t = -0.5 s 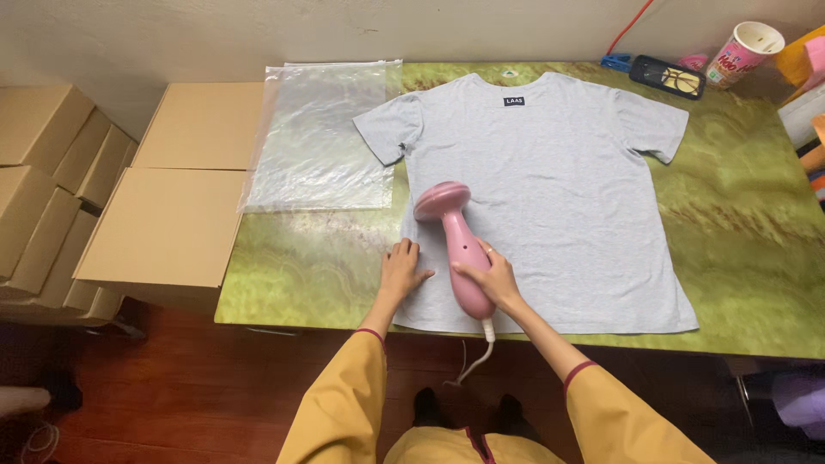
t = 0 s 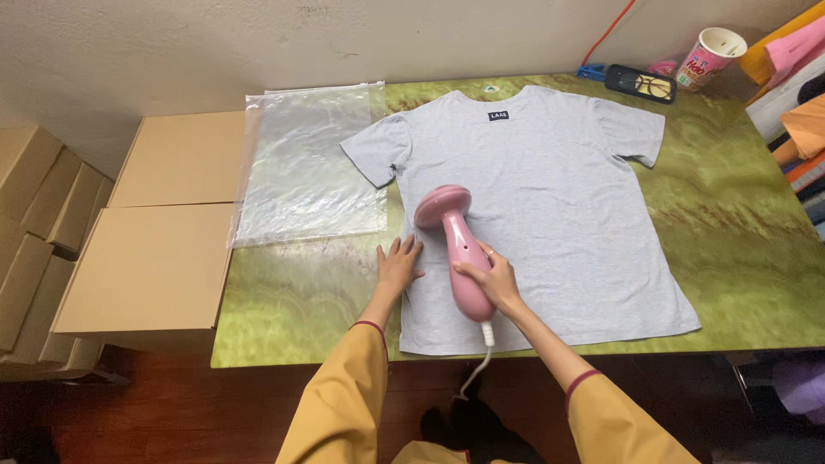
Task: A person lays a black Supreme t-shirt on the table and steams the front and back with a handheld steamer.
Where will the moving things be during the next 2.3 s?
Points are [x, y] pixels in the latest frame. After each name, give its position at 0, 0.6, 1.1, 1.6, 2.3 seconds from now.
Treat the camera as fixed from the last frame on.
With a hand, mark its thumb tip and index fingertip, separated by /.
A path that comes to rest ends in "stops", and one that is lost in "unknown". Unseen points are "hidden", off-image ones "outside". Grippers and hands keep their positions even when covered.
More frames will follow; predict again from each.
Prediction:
pink handheld garment steamer: [462, 247] [450, 199] [445, 164] [446, 154] [429, 128]
left hand: [422, 275]/[420, 245] [418, 248]/[410, 209] [420, 250]/[416, 194] [414, 200]/[408, 169] [415, 192]/[405, 163]
right hand: [454, 265]/[472, 241] [441, 211]/[460, 193] [439, 175]/[458, 161] [439, 166]/[456, 151] [419, 135]/[441, 125]

